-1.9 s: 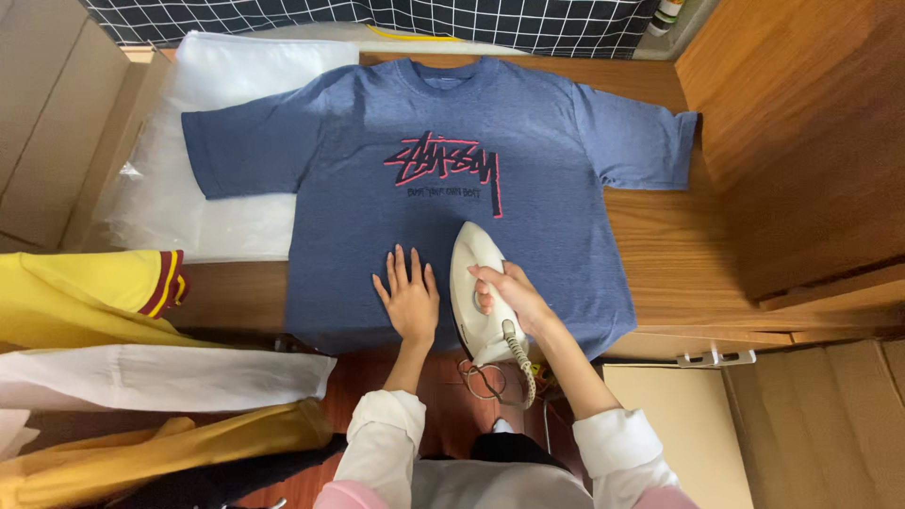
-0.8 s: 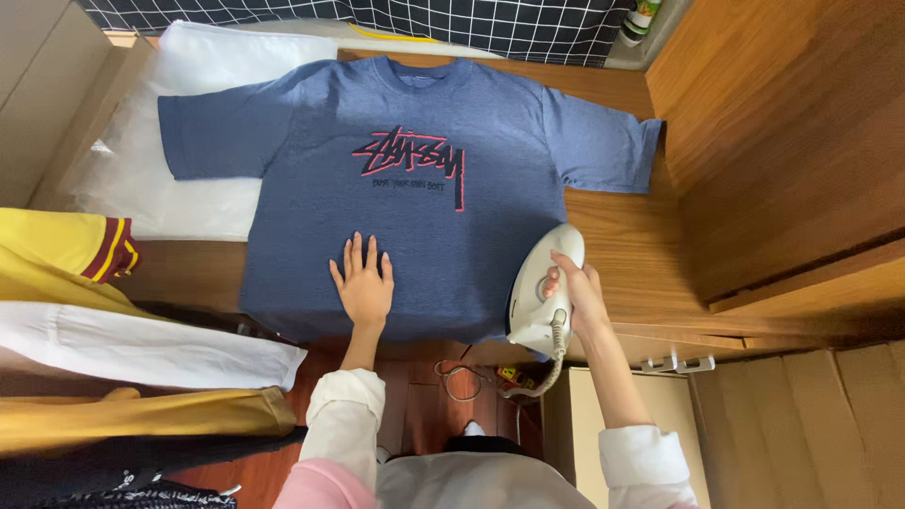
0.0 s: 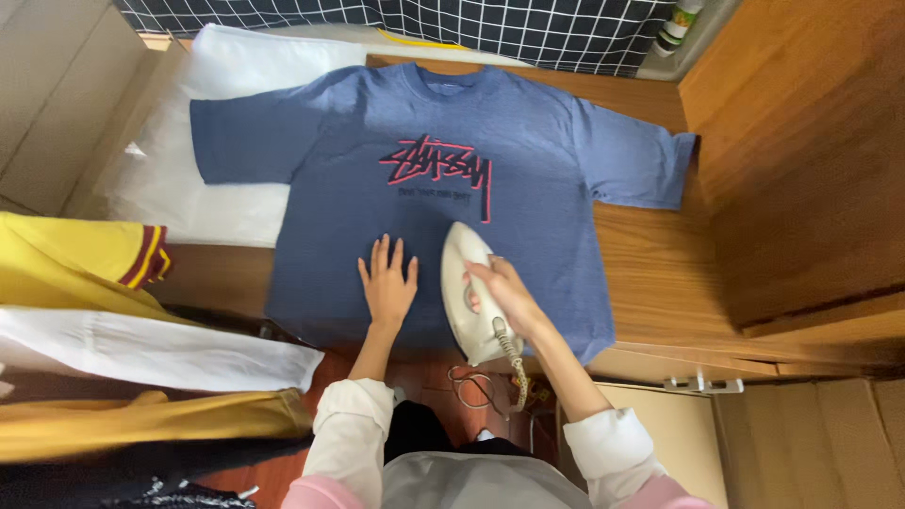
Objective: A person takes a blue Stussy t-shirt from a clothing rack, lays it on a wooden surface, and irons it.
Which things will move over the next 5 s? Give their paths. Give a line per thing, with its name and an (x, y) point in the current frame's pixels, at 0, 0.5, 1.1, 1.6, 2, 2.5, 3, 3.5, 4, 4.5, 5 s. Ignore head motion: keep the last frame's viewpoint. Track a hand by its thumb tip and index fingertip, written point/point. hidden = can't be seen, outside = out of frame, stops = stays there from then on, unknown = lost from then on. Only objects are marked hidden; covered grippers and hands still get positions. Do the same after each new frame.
white corded clothes iron: (475, 293) (429, 254) (499, 227) (510, 227) (441, 209) (487, 190) (548, 196) (537, 188) (428, 163) (479, 143) (530, 143)
left hand: (413, 261)/(401, 242) (402, 224)/(397, 206) (405, 212)/(400, 191) (411, 203)/(405, 184) (406, 194)/(407, 176) (408, 192)/(409, 176) (407, 190)/(405, 174) (408, 186)/(403, 168) (403, 159)/(401, 141) (402, 145)/(401, 128) (400, 144)/(399, 127)
right hand: (467, 266)/(464, 267) (418, 227)/(418, 231) (514, 197)/(510, 208) (519, 200)/(533, 208) (436, 194)/(445, 188) (485, 170)/(493, 169) (556, 167)/(558, 177) (534, 162)/(539, 172) (423, 151)/(426, 149) (482, 122)/(486, 128) (537, 112)/(545, 127)

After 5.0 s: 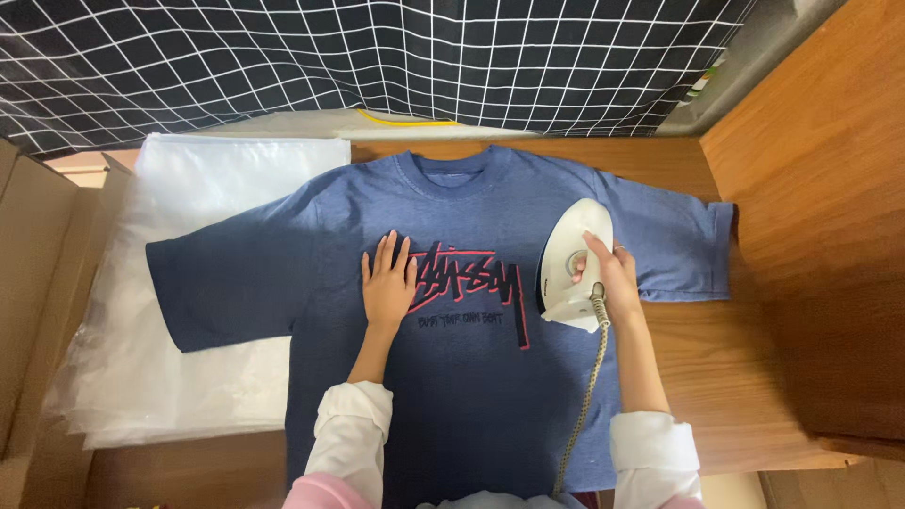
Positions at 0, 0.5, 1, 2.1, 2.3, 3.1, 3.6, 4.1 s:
white corded clothes iron: (575, 264) (521, 263) (519, 216) (519, 245) (479, 255) (577, 261) (496, 299) (575, 316)
left hand: (413, 261)/(408, 240) (462, 245)/(461, 222) (463, 238)/(461, 216) (444, 235)/(445, 214) (433, 222)/(431, 210) (441, 234)/(445, 221) (435, 269)/(432, 249) (436, 273)/(432, 253)
right hand: (582, 233)/(588, 239) (519, 244)/(520, 246) (519, 187)/(523, 193) (518, 213)/(541, 216) (473, 234)/(490, 228) (581, 231)/(586, 239) (486, 287)/(490, 280) (574, 297)/(575, 289)

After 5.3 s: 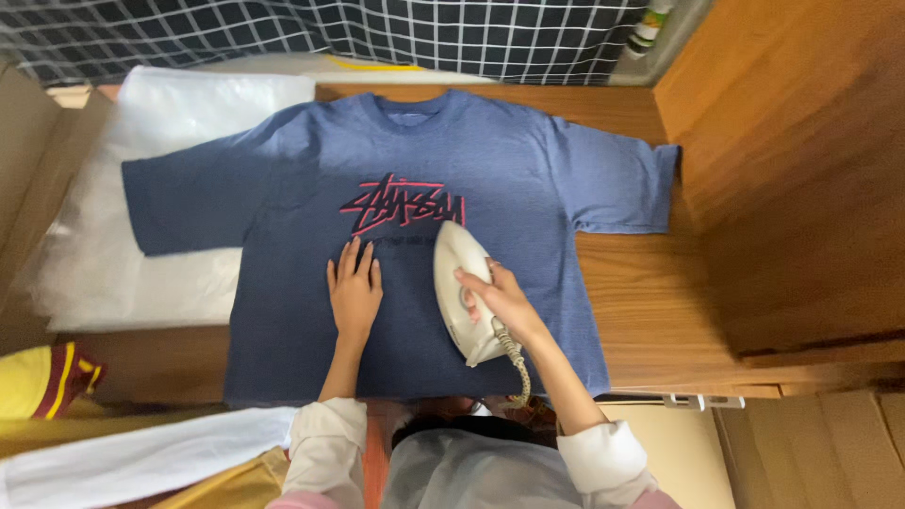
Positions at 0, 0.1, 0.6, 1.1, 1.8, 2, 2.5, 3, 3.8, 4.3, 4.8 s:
white corded clothes iron: (468, 293) (491, 293) (519, 309) (405, 334) (525, 361) (569, 379) (604, 412) (515, 414) (596, 459) (475, 436) (436, 408)
left hand: (376, 263)/(371, 246) (373, 263)/(371, 245) (375, 273)/(374, 254) (356, 294)/(355, 275) (356, 295)/(357, 275) (355, 297)/(354, 277) (361, 317)/(356, 297) (406, 350)/(400, 328) (417, 331)/(412, 315) (506, 416)/(489, 388) (457, 386)/(444, 377)
right hand: (457, 272)/(460, 271) (481, 268)/(485, 268) (515, 274)/(521, 279) (389, 320)/(403, 318) (519, 345)/(525, 346) (568, 360)/(569, 364) (590, 386)/(599, 396) (501, 403)/(513, 387) (565, 417)/(591, 402) (484, 393)/(457, 410) (495, 344)/(491, 337)

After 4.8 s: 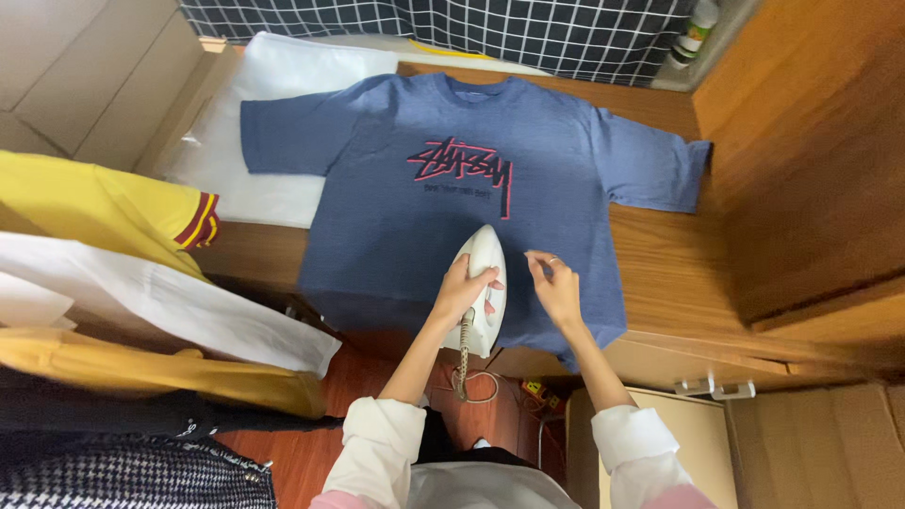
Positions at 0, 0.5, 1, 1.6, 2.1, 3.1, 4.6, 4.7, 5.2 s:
white corded clothes iron: (478, 291) (393, 274) (331, 269) (445, 243) (446, 235) (335, 203) (393, 178) (386, 178) (365, 180)
left hand: (498, 271)/(486, 270) (399, 252)/(394, 254) (331, 246)/(324, 252) (468, 221)/(453, 227) (464, 211)/(453, 216) (361, 176)/(348, 185) (395, 149)/(380, 152) (387, 150)/(370, 154) (378, 149)/(359, 156)
right hand: (530, 258)/(527, 255) (531, 272)/(533, 254) (536, 271)/(539, 254) (512, 263)/(504, 244) (499, 246)/(504, 226) (506, 234)/(503, 222) (500, 170)/(495, 157) stops

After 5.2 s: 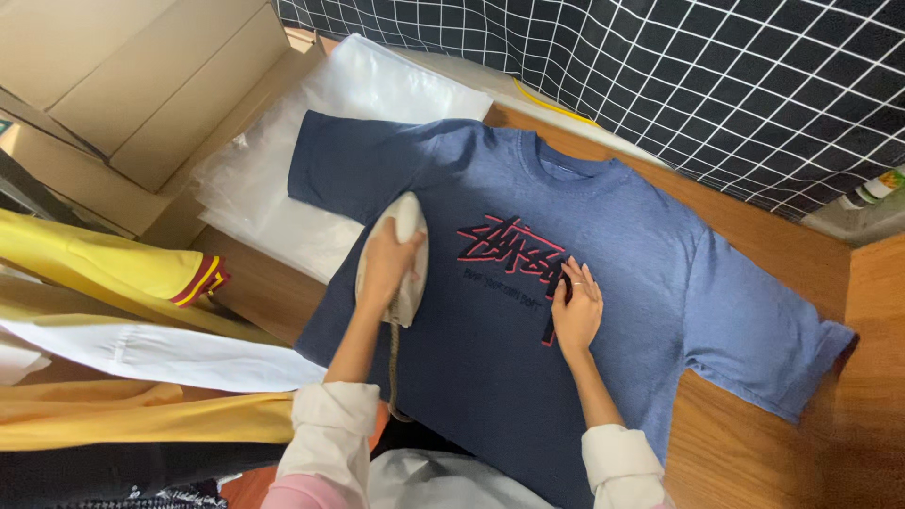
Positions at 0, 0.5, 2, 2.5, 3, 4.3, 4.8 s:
white corded clothes iron: (396, 260) (494, 261) (433, 216) (488, 205) (489, 181) (410, 183) (489, 196)
left hand: (420, 232)/(400, 228) (523, 250)/(511, 250) (451, 190)/(433, 191) (513, 176)/(490, 172) (498, 151)/(488, 154) (439, 150)/(414, 150) (524, 171)/(496, 165)
right hand: (562, 282)/(562, 266) (558, 277)/(559, 260) (530, 233)/(534, 214) (529, 225)/(529, 197) (522, 216)/(526, 194) (523, 214)/(526, 193) (527, 209)/(534, 193)

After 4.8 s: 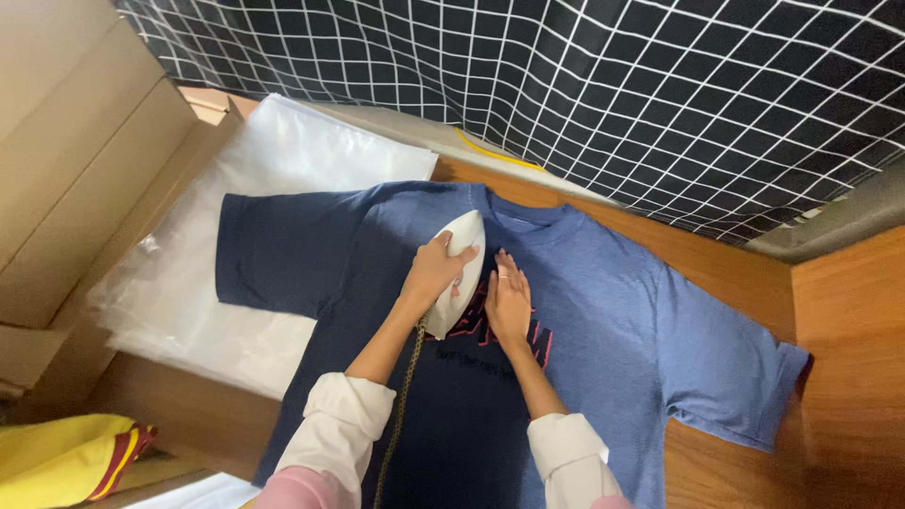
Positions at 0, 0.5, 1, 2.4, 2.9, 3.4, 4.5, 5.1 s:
white corded clothes iron: (452, 274) (415, 259) (336, 286) (242, 259) (297, 274) (270, 264) (397, 323) (339, 321)
left hand: (487, 249)/(454, 236) (431, 231)/(412, 226) (357, 255)/(339, 247) (250, 231)/(241, 229) (311, 240)/(303, 236) (279, 235)/(267, 229) (431, 299)/(416, 300) (362, 292)/(346, 288)
right hand: (492, 274)/(496, 255) (489, 276)/(494, 256) (489, 276)/(491, 256) (365, 279)/(365, 257) (367, 281)/(365, 258) (366, 279)/(365, 257) (491, 323)/(494, 306) (491, 328)/(496, 307)

